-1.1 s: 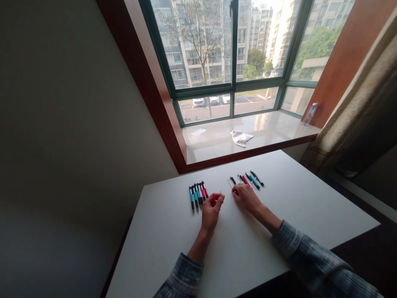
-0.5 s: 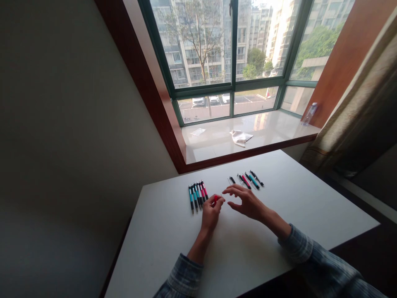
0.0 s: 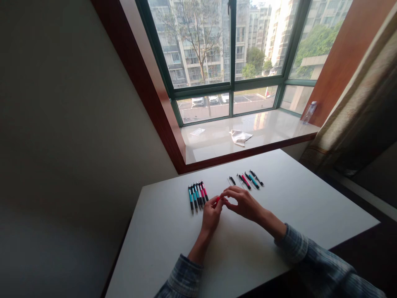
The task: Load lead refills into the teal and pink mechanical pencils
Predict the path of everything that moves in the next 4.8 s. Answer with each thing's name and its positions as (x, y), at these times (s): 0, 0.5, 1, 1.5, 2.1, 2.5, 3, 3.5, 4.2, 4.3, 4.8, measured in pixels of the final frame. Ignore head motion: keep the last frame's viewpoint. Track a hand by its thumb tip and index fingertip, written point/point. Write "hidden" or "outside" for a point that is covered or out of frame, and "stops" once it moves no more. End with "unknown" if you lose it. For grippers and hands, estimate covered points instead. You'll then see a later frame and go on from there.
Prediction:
pink mechanical pencil: (218, 201) (211, 199) (214, 205) (219, 197) (223, 191) (227, 189) (237, 176) (239, 182) stops
left hand: (224, 197)/(227, 203) (218, 193)/(225, 196) (215, 192)/(222, 191) (217, 192)/(214, 188) (218, 193)/(216, 191) (225, 197)/(223, 194) (224, 196)/(223, 196) (221, 195)/(222, 193) (230, 199)/(228, 189) (231, 199)/(228, 189) (224, 195)/(223, 189)
right hand: (225, 201)/(219, 198) (233, 183)/(226, 179) (219, 208)/(221, 207) (218, 210)/(222, 206) (229, 195)/(228, 194) (232, 185)/(230, 185) (243, 177)/(241, 175) (244, 190)/(237, 186) (230, 202)/(228, 197) (229, 203)/(227, 198) (235, 183)/(231, 184)

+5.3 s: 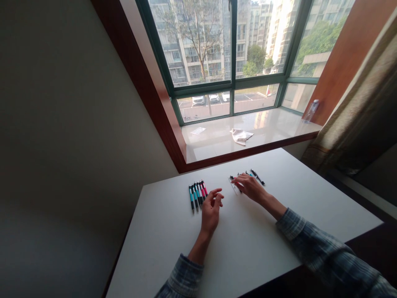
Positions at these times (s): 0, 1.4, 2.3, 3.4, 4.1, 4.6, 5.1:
pink mechanical pencil: (205, 190) (209, 190) (226, 191) (225, 194) (213, 195) stops
left hand: (221, 193)/(221, 190) (206, 192)/(207, 187) (224, 195)/(226, 190) (223, 194)/(226, 192) (218, 193)/(220, 192) (219, 193)/(221, 192) (220, 199)/(218, 198)
right hand: (235, 184)/(231, 185) (222, 190)/(221, 188) (226, 184)/(229, 190) (233, 177)/(232, 172) (222, 181)/(220, 182) (224, 181)/(221, 182) (222, 196)/(229, 198)

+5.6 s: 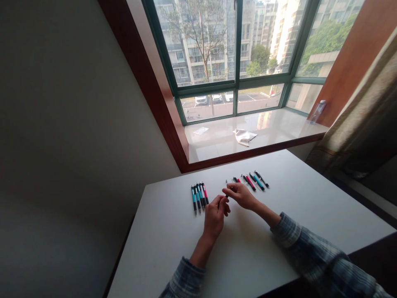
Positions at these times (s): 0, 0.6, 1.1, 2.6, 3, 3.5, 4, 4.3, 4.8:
pink mechanical pencil: (225, 199) (224, 197) (224, 199) (225, 203) (223, 203) (224, 204) (222, 203) (220, 202) (211, 196)
thin refill: hidden hidden hidden (226, 192) (221, 191) (223, 190) (220, 188) (219, 187) (232, 182)
black pencil top with clip: hidden hidden hidden (226, 184) (231, 175) (230, 183) stops
left hand: (227, 197)/(230, 205) (225, 195)/(229, 197) (225, 195)/(230, 196) (225, 195)/(231, 196) (223, 195)/(228, 195) (224, 195)/(229, 196) (221, 194)/(227, 195) (221, 192)/(226, 196) (219, 191)/(221, 194)
right hand: (223, 190)/(232, 198) (225, 192)/(220, 181) (225, 192)/(221, 182) (227, 185)/(223, 172) (231, 177)/(227, 170) (230, 185)/(225, 179) (226, 184)/(224, 180) (221, 193)/(220, 192) (231, 182)/(231, 183)

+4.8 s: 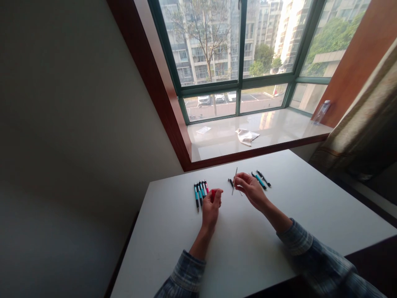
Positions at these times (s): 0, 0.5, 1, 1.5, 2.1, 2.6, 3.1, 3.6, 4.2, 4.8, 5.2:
pink mechanical pencil: (213, 195) (207, 197) (209, 196) (209, 197) (216, 199) (219, 201) (218, 201) (220, 204) (221, 197) (233, 190) (245, 181)
thin refill: (234, 181) (230, 202) (230, 201) (229, 192) (233, 195) stops
left hand: (221, 190)/(224, 192) (218, 190)/(218, 191) (220, 191)/(220, 193) (221, 192)/(221, 193) (225, 193)/(227, 195) (228, 196)/(231, 203) (226, 195)/(227, 193) (218, 191)/(225, 192) (216, 190)/(213, 189) (234, 198)/(232, 195) (232, 197)/(229, 195)
right hand: (233, 181)/(233, 182) (231, 203)/(229, 203) (235, 207)/(231, 213) (232, 197)/(230, 202) (229, 199)/(223, 192) (226, 203)/(222, 200) (231, 189)/(227, 185) (228, 197)/(229, 197) (226, 205)/(227, 201) (236, 181)/(234, 177) (245, 182)/(240, 178)

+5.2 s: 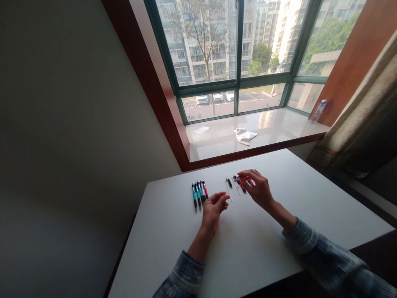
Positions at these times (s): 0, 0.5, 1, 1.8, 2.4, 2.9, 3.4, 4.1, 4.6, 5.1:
pink mechanical pencil: (243, 179) (233, 187) (233, 187) (236, 189) stops
teal mechanical pencil: (194, 197) (194, 197) (194, 197) (194, 197) (194, 197) (194, 197) (195, 200) (187, 208) (232, 221) (233, 218)
left hand: (229, 195)/(227, 193) (228, 196)/(226, 194) (229, 196)/(226, 196) (222, 191)/(221, 190) (220, 191)/(220, 191) (192, 204)/(199, 200) (191, 208)/(198, 207) (189, 210)/(193, 208) (231, 220)/(232, 214) (232, 219)/(234, 216)
right hand: (242, 180)/(237, 176) (239, 194)/(232, 195) (238, 197)/(231, 198) (230, 185)/(226, 186) (230, 186)/(227, 187) (241, 191)/(237, 192) (256, 188)/(252, 187) (256, 187)/(253, 187) (236, 207)/(248, 219) (234, 211)/(237, 215)

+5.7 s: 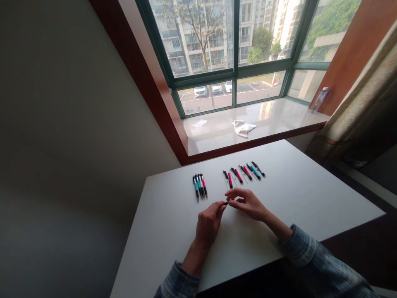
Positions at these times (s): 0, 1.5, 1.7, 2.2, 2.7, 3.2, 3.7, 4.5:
right hand: (229, 202)/(225, 198) (227, 205)/(237, 211) (228, 203)/(236, 209) (230, 199)/(237, 207) (226, 202)/(226, 199) (223, 200)/(223, 188) (222, 200)/(220, 187) (224, 196)/(221, 184)

